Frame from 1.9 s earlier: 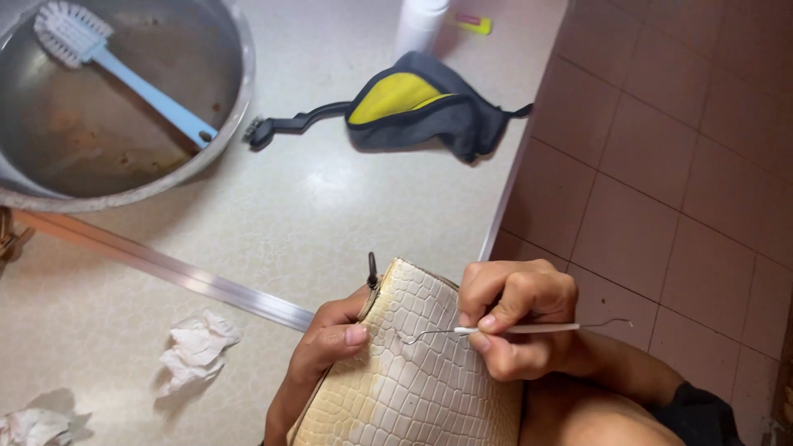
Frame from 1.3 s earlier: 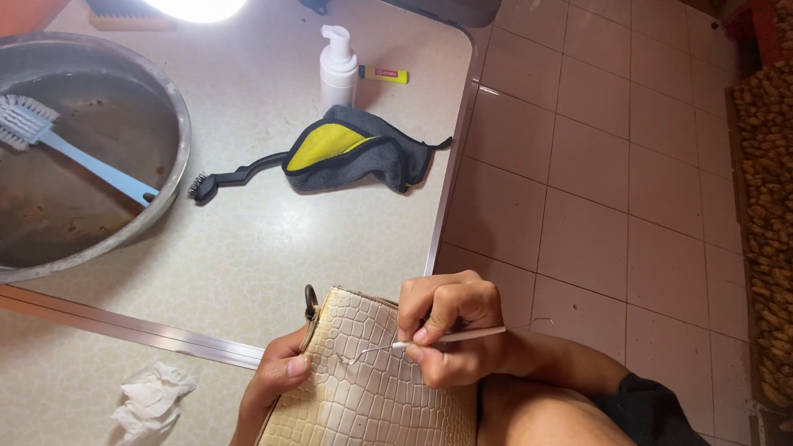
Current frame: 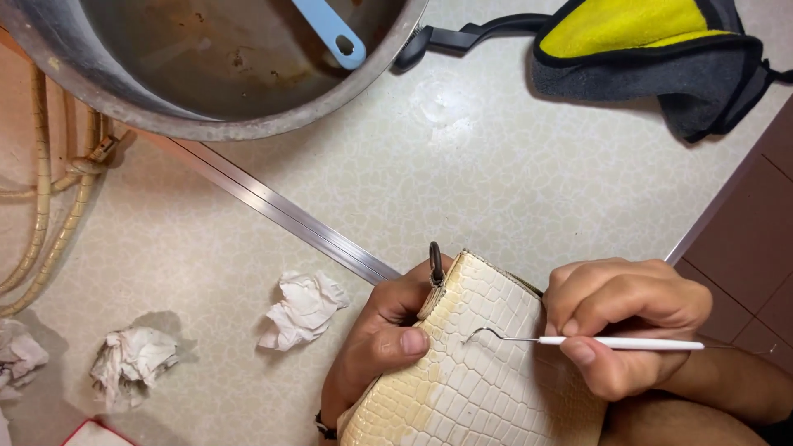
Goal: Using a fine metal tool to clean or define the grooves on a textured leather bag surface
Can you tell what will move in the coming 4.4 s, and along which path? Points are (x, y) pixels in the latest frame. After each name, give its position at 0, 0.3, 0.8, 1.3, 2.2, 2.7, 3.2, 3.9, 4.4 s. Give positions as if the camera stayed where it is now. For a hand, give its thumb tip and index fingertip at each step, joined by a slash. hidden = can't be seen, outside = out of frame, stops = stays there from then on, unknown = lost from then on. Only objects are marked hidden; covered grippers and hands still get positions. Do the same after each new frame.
white-handled metal hook pick: (622, 343) (615, 330) (610, 327) (609, 328) (608, 323) stops
right hand: (567, 338)/(575, 338) (562, 329)/(566, 328) (553, 329)/(559, 325) (554, 329)/(560, 325) (556, 326)/(559, 324) (553, 324)/(559, 324) stops

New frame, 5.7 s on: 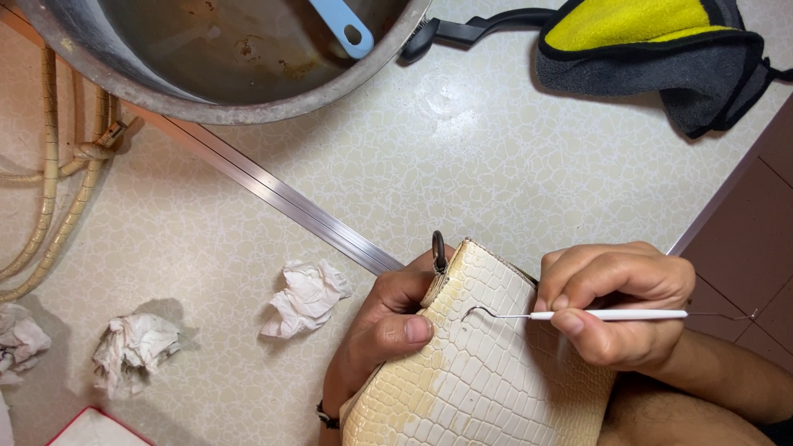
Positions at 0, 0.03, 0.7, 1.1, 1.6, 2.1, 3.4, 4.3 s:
white-handled metal hook pick: (610, 315) (610, 315) (609, 319) (609, 318) (608, 318) (607, 317) (608, 335) (608, 334)
right hand: (555, 316)/(563, 316) (555, 317)/(564, 316) (555, 319)/(566, 320) (556, 320)/(565, 320) (555, 317)/(563, 317) (554, 317)/(564, 318) (552, 346)/(567, 341) (553, 345)/(567, 338)

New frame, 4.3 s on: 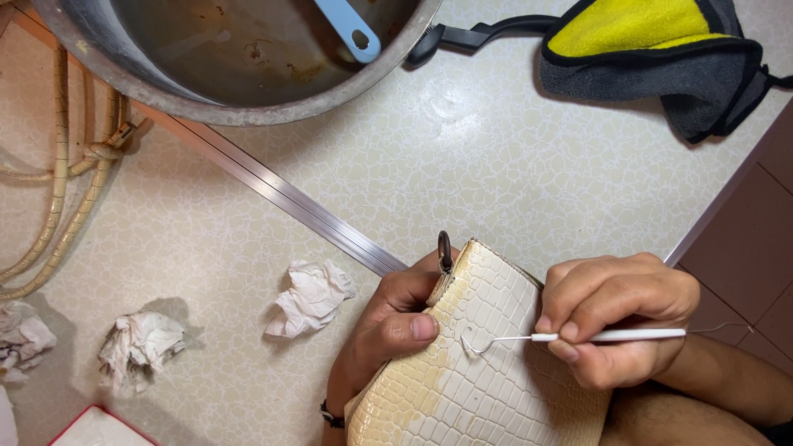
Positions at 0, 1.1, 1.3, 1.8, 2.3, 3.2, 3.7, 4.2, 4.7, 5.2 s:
white-handled metal hook pick: (608, 334) (606, 327) (607, 325) (608, 326) (614, 322) (612, 322) (608, 319) stops
right hand: (554, 345)/(568, 339) (552, 338)/(566, 332) (553, 339)/(566, 330) (554, 339)/(567, 328) (558, 338)/(570, 326) (557, 324)/(550, 313) (552, 321)/(542, 311) stops

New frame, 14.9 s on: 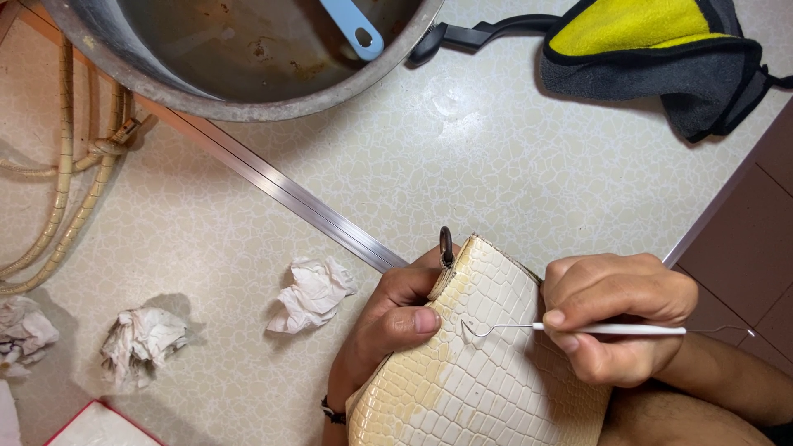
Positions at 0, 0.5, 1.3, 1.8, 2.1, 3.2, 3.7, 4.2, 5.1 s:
white-handled metal hook pick: (608, 328) (609, 326) (608, 326) (609, 327) (609, 326) (608, 332) (606, 329) (629, 321) (618, 301)
left hand: (435, 320)/(454, 324) (435, 319)/(453, 324) (435, 320)/(460, 322) (435, 319)/(453, 325) (435, 319)/(453, 324) (432, 310)/(464, 301) (430, 311)/(455, 310) (429, 329)/(455, 311) (441, 322)/(414, 327)
right hand: (555, 332)/(549, 320) (554, 332)/(549, 321) (554, 330)/(550, 318) (557, 332)/(551, 319) (556, 333)/(549, 320) (552, 350)/(557, 333) (554, 353)/(553, 330) (576, 330)/(564, 319) (547, 327)/(561, 321)

